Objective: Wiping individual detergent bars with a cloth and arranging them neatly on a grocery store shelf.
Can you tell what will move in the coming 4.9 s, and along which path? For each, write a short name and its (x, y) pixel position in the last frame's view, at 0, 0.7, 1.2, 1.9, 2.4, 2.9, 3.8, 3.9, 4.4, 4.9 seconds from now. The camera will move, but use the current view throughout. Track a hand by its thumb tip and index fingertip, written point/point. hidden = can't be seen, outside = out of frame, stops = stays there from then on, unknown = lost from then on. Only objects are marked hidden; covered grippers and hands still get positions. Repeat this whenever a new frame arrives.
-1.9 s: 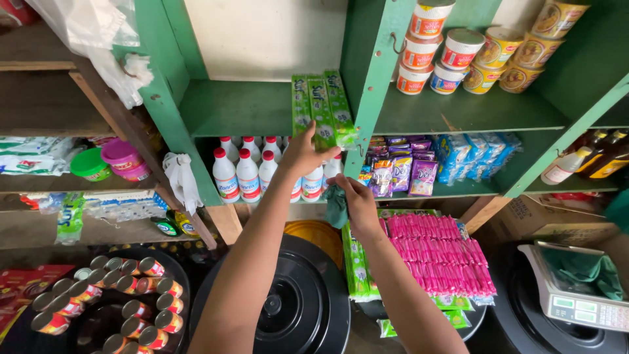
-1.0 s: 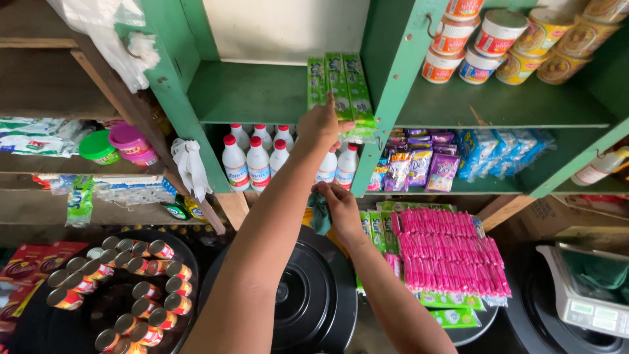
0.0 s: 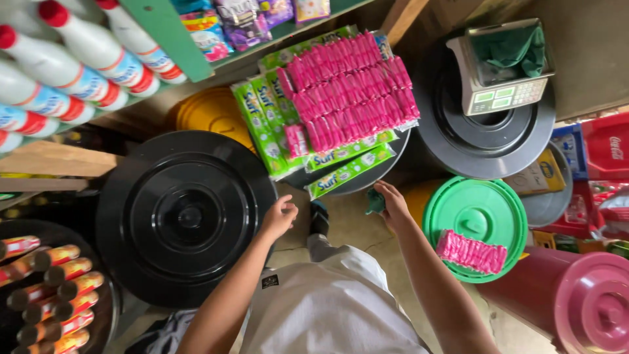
dark green cloth: (374, 202) (372, 185) (295, 216) (193, 218) (192, 215) (159, 269) (175, 285) (193, 273) (190, 329) (54, 343)
green Surf detergent bar: (350, 171) (343, 180) (262, 218) (148, 221) (139, 214) (134, 240) (115, 269) (100, 267) (69, 280) (70, 291)
left hand: (296, 209)/(291, 197) (311, 193)/(310, 195) (222, 251)/(227, 246) (107, 290)/(116, 269) (79, 293)/(84, 275) (117, 272)/(128, 247) (76, 299)/(86, 276) (44, 307)/(54, 281) (20, 292)/(9, 252) (21, 263)/(39, 222)
right hand: (378, 185)/(375, 181) (371, 169)/(372, 161) (287, 188)/(285, 197) (165, 187)/(179, 203) (170, 167)/(180, 198) (122, 235)/(146, 249) (144, 249)/(140, 249) (166, 234)/(161, 244) (152, 297)/(180, 311) outside/(17, 337)

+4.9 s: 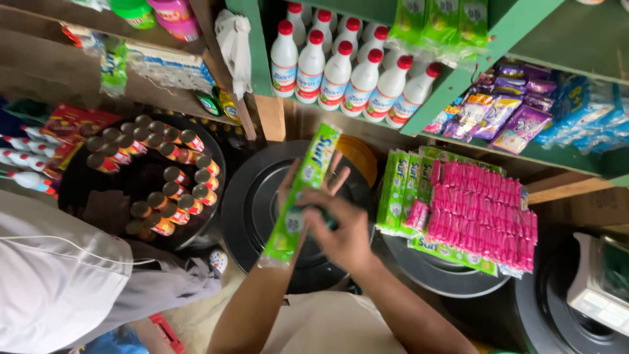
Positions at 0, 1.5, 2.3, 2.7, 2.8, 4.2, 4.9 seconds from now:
dark green cloth: (319, 215) (325, 192) (309, 212) (326, 250) (338, 239) (323, 164) (369, 130)
green Surf detergent bar: (302, 195) (313, 208) (324, 179) (314, 180) (310, 182) (325, 181) (324, 196)
left hand: (296, 160)/(324, 146) (301, 168)/(345, 165) (311, 146)/(347, 135) (320, 153)/(340, 138) (316, 153)/(332, 135) (310, 148)/(331, 153) (305, 149)/(353, 145)
right hand: (305, 214)/(304, 197) (306, 217)/(302, 202) (288, 233)/(285, 223) (308, 240)/(299, 242) (326, 222)/(314, 226) (325, 168)/(324, 156) (358, 130)/(359, 118)

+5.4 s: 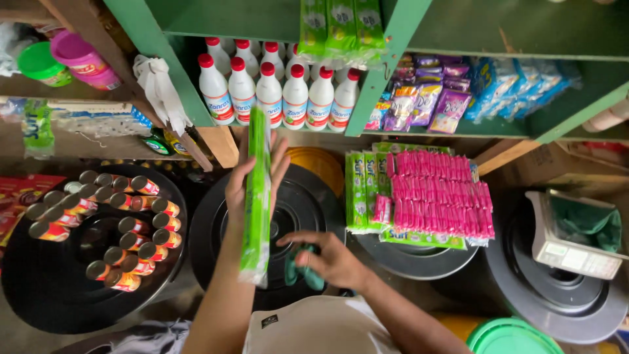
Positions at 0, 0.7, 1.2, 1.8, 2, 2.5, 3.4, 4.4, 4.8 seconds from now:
dark green cloth: (303, 268) (307, 173) (309, 103) (310, 77) (310, 90) (331, 161) (451, 112) (461, 268) (452, 278)
green Surf detergent bar: (257, 195) (319, 75) (329, 8) outside outside (311, 36) stops
left hand: (251, 162)/(252, 126) (340, 37)/(318, 1) (321, 36)/(316, 4) (331, 9)/outside (328, 10)/outside (313, 47)/(286, 4) (271, 118)/(258, 140) (393, 249)/(378, 236) (393, 255)/(379, 248)
right hand: (297, 263)/(282, 244) (320, 139)/(296, 145) (325, 74)/(308, 69) (328, 49)/(311, 47) (321, 60)/(306, 60) (332, 138)/(328, 140) (459, 111)/(471, 102) (456, 253)/(466, 243) (453, 266)/(461, 259)

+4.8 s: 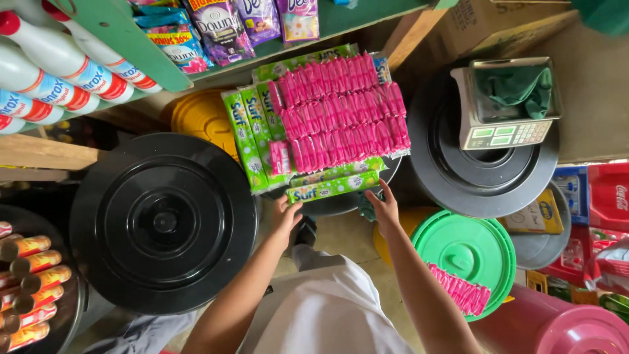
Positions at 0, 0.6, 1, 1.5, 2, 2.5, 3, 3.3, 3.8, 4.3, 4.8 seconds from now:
dark green cloth: (369, 205) (321, 194) (274, 169) (71, 321) (11, 286) outside (16, 226) (13, 270) outside outside outside
green Surf detergent bar: (333, 187) (267, 214) (191, 243) (53, 295) outside outside outside outside outside outside outside
left hand: (300, 203)/(288, 195) (260, 180)/(288, 174) (199, 201)/(222, 179) (82, 227)/(103, 196) (3, 244)/(13, 223) (1, 238)/(14, 211) outside/(21, 216) outside/(16, 210) outside (41, 246)/(50, 233) outside
right hand: (366, 193)/(377, 179) (324, 173)/(328, 154) (282, 148)/(279, 133) (78, 327)/(63, 317) (3, 287)/(2, 284) outside (17, 226)/(16, 219) (28, 281)/(27, 275) outside outside outside

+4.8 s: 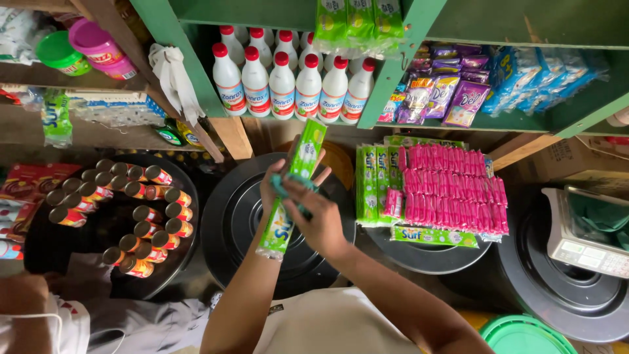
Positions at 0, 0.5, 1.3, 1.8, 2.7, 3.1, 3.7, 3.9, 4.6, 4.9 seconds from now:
dark green cloth: (291, 187) (324, 207) (300, 227) (309, 155) (256, 222) (288, 159) (294, 236) (299, 231) (319, 249) (307, 245)
green Surf detergent bar: (292, 189) (291, 181) (328, 164) (303, 181) (290, 171) (285, 195) (276, 197) (277, 185) (280, 198) (265, 171)
left hand: (280, 161)/(301, 135) (286, 155)/(308, 142) (313, 150)/(335, 130) (284, 155)/(311, 153) (262, 156)/(296, 140) (268, 191)/(290, 170) (285, 187)/(275, 146) (288, 175)/(251, 149) (255, 183)/(249, 177) (254, 162)/(232, 142)
right hand: (288, 201)/(290, 181) (323, 211)/(317, 201) (299, 249)/(294, 235) (308, 165)/(309, 154) (246, 248)/(249, 237) (291, 167)/(292, 159) (281, 232)/(287, 225) (275, 240)/(296, 229) (306, 220)/(308, 244) (307, 222)/(294, 226)

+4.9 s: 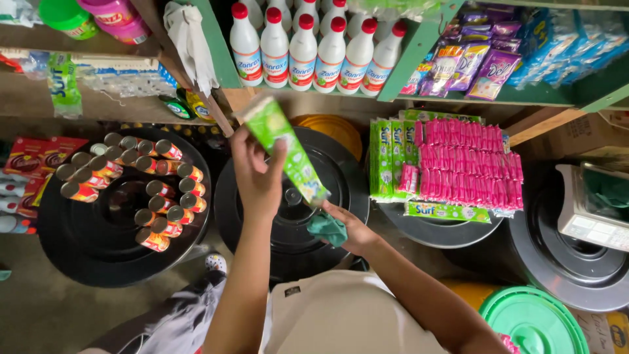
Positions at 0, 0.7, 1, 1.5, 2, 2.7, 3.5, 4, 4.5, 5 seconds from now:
dark green cloth: (327, 228) (342, 198) (380, 175) (451, 71) (447, 77) (451, 5) outside outside (442, 68) (409, 182)
green Surf detergent bar: (287, 151) (312, 156) (343, 190) (430, 22) outside outside outside outside outside outside
left hand: (281, 142)/(256, 120) (311, 168)/(281, 146) (295, 228)/(300, 204) (404, 114)/(398, 67) (437, 20)/outside outside outside outside outside (408, 181)/(403, 169)
right hand: (328, 204)/(312, 209) (348, 174)/(336, 180) (385, 150)/(379, 151) (477, 32)/(466, 11) (442, 56)/(463, 22) outside outside outside (455, 42)/(459, 32) (442, 170)/(415, 157)

